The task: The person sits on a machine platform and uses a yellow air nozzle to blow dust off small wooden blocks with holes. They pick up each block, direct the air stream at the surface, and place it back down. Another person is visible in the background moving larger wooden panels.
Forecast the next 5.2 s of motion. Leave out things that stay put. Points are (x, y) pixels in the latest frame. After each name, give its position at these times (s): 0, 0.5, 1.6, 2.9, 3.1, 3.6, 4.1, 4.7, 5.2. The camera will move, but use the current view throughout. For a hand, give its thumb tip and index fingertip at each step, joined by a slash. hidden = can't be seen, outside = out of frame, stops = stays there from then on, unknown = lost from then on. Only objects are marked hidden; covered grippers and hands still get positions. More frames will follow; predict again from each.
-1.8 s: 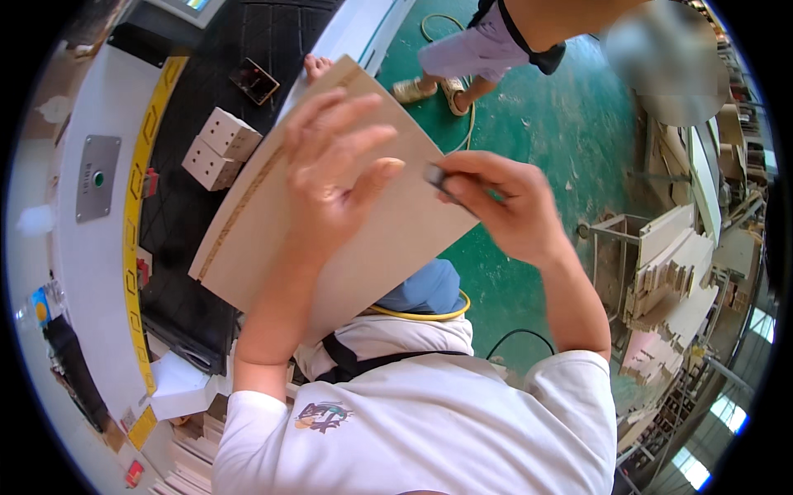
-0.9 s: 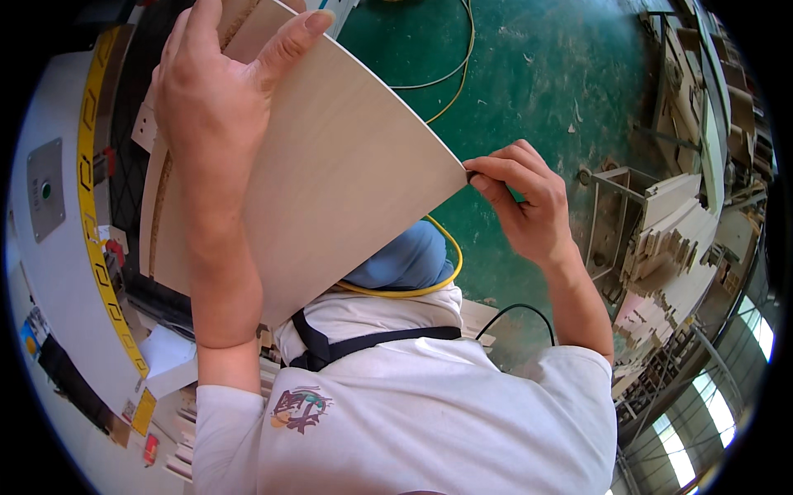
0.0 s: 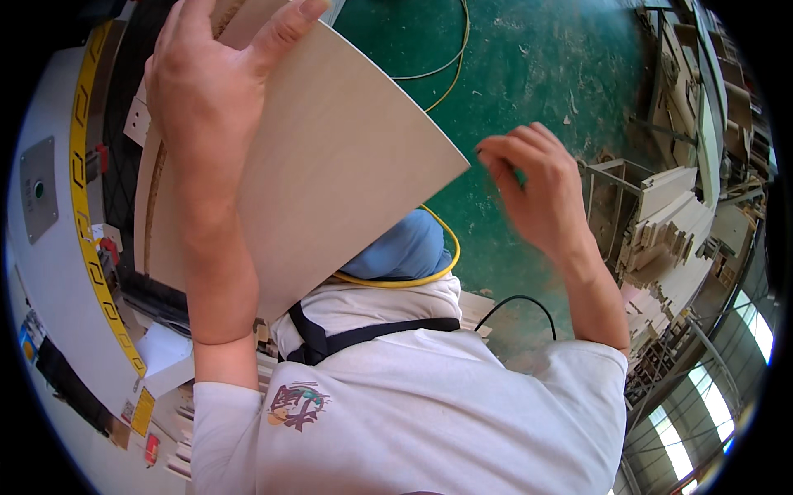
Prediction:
large grooved wooden panel: (304, 155) (289, 201) (312, 173) (312, 173) (312, 173) (312, 173) (301, 172) (299, 181) (298, 182)
small dark scraper tool: (481, 153) (565, 185) (210, 245) (188, 281) (335, 215) (521, 212) (497, 207) (475, 192) (481, 198)
small metal blade: hidden hidden hidden (103, 311) (47, 279) hidden hidden hidden hidden
left hand: (332, 19)/outside (377, 52)/outside unknown
right hand: (490, 157)/(488, 151) (541, 165)/(539, 160) (182, 222)/(194, 213) (194, 339)/(207, 310) (298, 256)/(331, 243) (523, 220)/(513, 202) (491, 210)/(487, 196) (468, 194)/(465, 177) (473, 196)/(471, 184)

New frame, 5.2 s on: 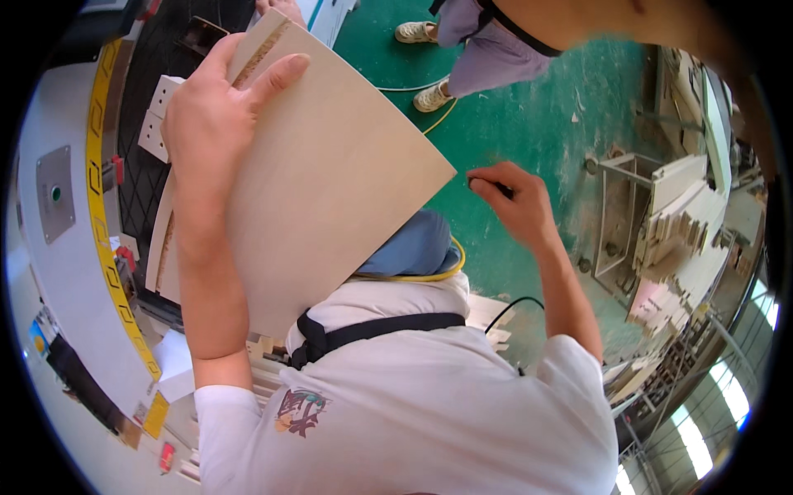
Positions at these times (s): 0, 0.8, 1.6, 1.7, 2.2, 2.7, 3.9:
large grooved wooden panel: (304, 179) (301, 174) (301, 179) (299, 180) (208, 114) (256, 190) (222, 223)
small dark scraper tool: (483, 184) (465, 171) (475, 192) (472, 194) (458, 197) (448, 160) (389, 145)
left hand: (309, 61)/(250, 40) (307, 58)/(252, 46) (280, 57)/(248, 65) (274, 54)/(247, 66) unknown
right hand: (475, 182)/(472, 171) (463, 175)/(461, 168) (471, 177)/(466, 175) (467, 182)/(461, 181) (482, 221)/(463, 224) (455, 164)/(446, 155) (394, 138)/(389, 136)

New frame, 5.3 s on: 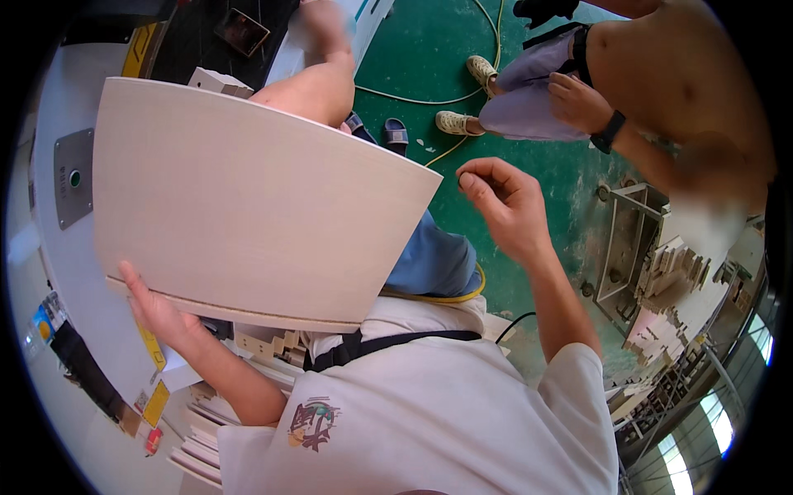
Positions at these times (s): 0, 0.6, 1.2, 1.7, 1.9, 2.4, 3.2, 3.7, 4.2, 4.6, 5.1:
large grooved wooden panel: (258, 208) (233, 201) (28, 250) outside outside outside hidden hidden hidden hidden hidden
yellow air nozzle: hidden hidden (306, 242) (306, 242) (306, 242) (306, 242) (306, 242) (306, 242) (314, 247) (281, 253) (273, 258)
small wooden block with four holes: hidden hidden hidden hidden hidden (241, 347) (249, 342) (254, 339) (237, 325) (242, 234) (243, 235)
left hand: (122, 263)/(131, 248) (192, 256)/(185, 234) (251, 15)/(259, 3) outside outside outside (223, 331)/(220, 327) (283, 326)/(263, 348) (266, 310)/(237, 324) (274, 233)/(234, 240) (277, 242)/(240, 249)
right hand: (463, 184)/(459, 181) (493, 207)/(492, 204) (474, 217)/(473, 211) (466, 221)/(465, 214) (467, 221)/(465, 214) (480, 229)/(477, 218) unknown

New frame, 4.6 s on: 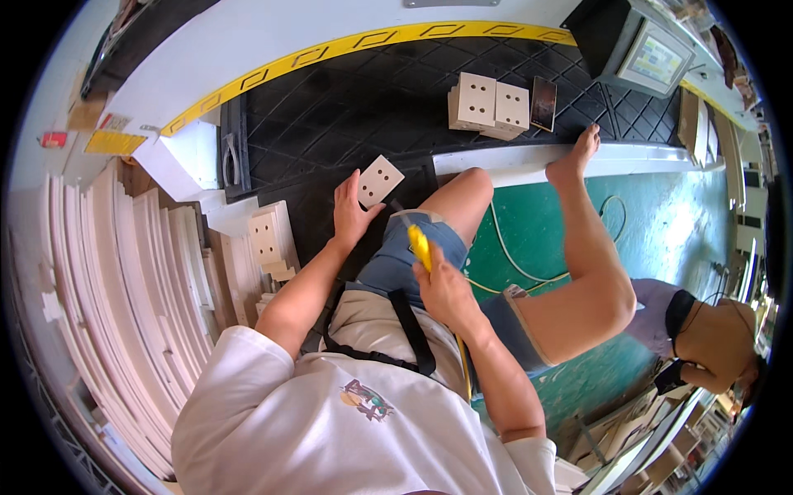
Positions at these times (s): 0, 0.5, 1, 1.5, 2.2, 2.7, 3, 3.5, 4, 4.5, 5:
yellow air nozzle: (420, 246) (406, 238) (443, 248) (457, 243) (365, 177) (414, 205) (426, 207) (396, 193) (394, 190) (381, 189) (395, 189)
small wooden block with four holes: hidden hidden hidden hidden (337, 135) (331, 126) (362, 119) (311, 122) (308, 119) (309, 118) (302, 119)
left hand: (380, 206)/(357, 170) (373, 213)/(351, 181) (350, 153)/(334, 135) (333, 83)/(313, 67) (330, 155)/(332, 117) (332, 123)/(330, 124) (351, 120)/(347, 103) (317, 132)/(323, 111) (318, 122)/(317, 105) (319, 125)/(316, 105) (305, 136)/(304, 120)
right hand: (419, 265)/(433, 246) (414, 259)/(422, 240) (440, 282)/(429, 263) (455, 264)/(440, 265) (367, 196)/(377, 178) (404, 230)/(399, 212) (408, 229)/(399, 218) (388, 218)/(386, 198) (388, 215)/(385, 195) (375, 218)/(381, 197) (387, 217)/(383, 195)

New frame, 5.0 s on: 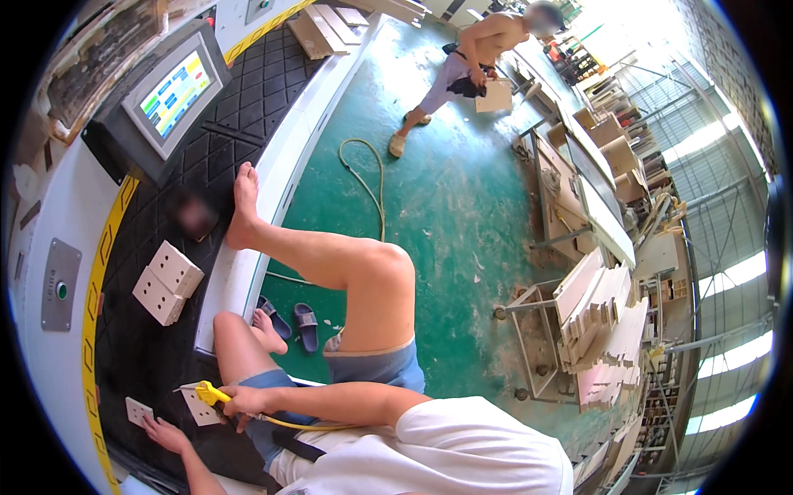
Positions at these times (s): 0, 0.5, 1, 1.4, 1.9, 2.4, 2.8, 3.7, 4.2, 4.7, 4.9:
yellow air nozzle: (209, 394) (210, 395) (209, 395) (211, 404) (223, 417) (227, 404) (224, 397) (227, 399) (148, 328) (161, 356) (247, 391)
small wooden block with four holes: (140, 413) (142, 416) (143, 416) (141, 414) (143, 412) (133, 411) (106, 397) hidden hidden hidden hidden
left hand: (155, 419)/(141, 413) (163, 417)/(150, 417) (162, 415)/(149, 417) (161, 414)/(148, 418) (165, 413)/(153, 417) (157, 409)/(144, 418) (122, 385)/(108, 393) (108, 370)/(94, 376) (150, 395)/(136, 397) (211, 399)/(183, 402) (214, 394)/(186, 397)
right hand: (227, 415)/(212, 404) (226, 415)/(212, 406) (223, 415)/(209, 403) (227, 423)/(211, 406) (245, 437)/(219, 412) (246, 424)/(228, 416) (245, 413)/(230, 408) (245, 414)/(231, 407) (174, 375)/(150, 345) (192, 396)/(165, 361) (266, 413)/(244, 390)

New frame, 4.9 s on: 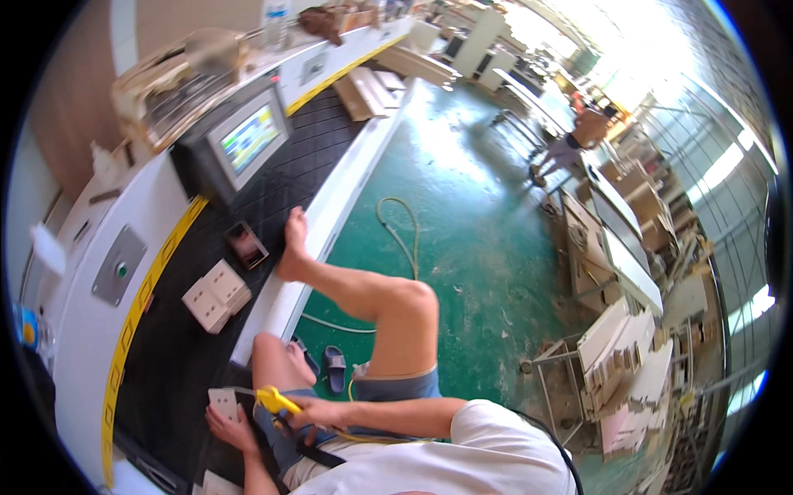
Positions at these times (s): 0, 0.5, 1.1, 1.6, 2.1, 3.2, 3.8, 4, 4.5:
yellow air nozzle: (275, 401) (314, 411) (355, 393) (341, 391) (326, 397) (412, 424) (393, 385) (389, 375) (370, 368)
small wooden block with four holes: (223, 405) (219, 397) (228, 391) (228, 393) (216, 413) (218, 422) stops
left hand: (237, 407)/(208, 404) (226, 404)/(200, 392) (214, 385)/(221, 382) (236, 410)/(214, 391) (236, 419)/(206, 416) (238, 372)/(231, 362) (248, 364)/(247, 359) stops
right hand: (290, 422)/(272, 401) (338, 426)/(316, 408) (377, 417)/(350, 400) (366, 408)/(344, 401) (348, 414)/(330, 403) (434, 451)/(413, 427) (386, 409)/(386, 391) (381, 394)/(382, 386) (374, 391)/(372, 382)

